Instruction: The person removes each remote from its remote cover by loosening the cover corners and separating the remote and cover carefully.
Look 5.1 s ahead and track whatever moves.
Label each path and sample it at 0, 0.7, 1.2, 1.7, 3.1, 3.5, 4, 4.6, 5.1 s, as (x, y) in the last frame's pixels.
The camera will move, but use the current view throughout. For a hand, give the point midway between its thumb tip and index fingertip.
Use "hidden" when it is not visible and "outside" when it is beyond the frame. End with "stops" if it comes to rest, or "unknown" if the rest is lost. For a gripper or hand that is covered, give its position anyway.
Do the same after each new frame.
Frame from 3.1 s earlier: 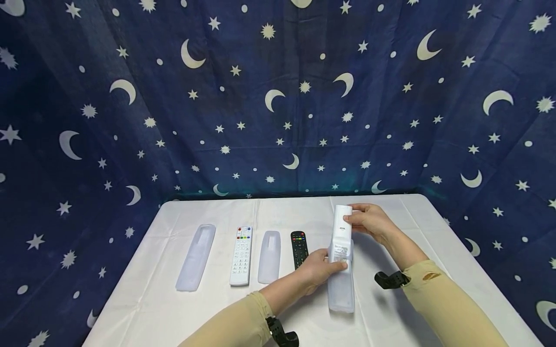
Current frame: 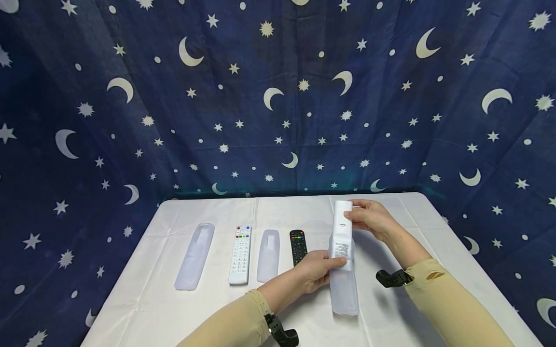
white remote control: (342, 234) (349, 230) (349, 231) (349, 232) (367, 208) (369, 211) (368, 213) (366, 223) (363, 232)
translucent silicone remote cover: (343, 278) (348, 276) (345, 277) (343, 283) (334, 275) (328, 269) (327, 261) (328, 256) (331, 251)
left hand: (350, 263) (352, 274) (350, 275) (350, 272) (335, 263) (328, 257) (326, 249) (325, 245) (328, 241)
right hand: (349, 209) (357, 206) (358, 206) (355, 207) (387, 188) (385, 191) (382, 202) (375, 224) (374, 240)

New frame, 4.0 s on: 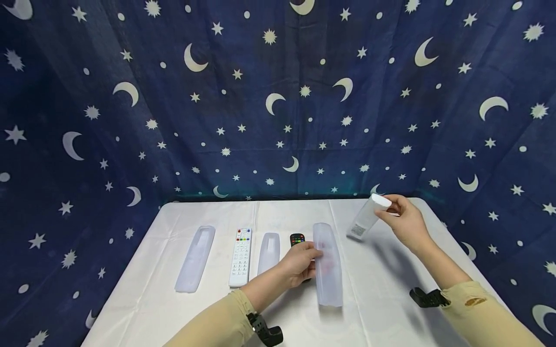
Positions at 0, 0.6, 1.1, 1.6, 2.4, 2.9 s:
white remote control: (367, 217) (366, 227) (363, 235) (361, 243) (363, 248) (362, 249)
translucent silicone remote cover: (328, 264) (328, 259) (332, 254) (332, 251) (337, 252) (337, 255)
right hand: (381, 205) (375, 227) (374, 243) (373, 261) (374, 268) (374, 269)

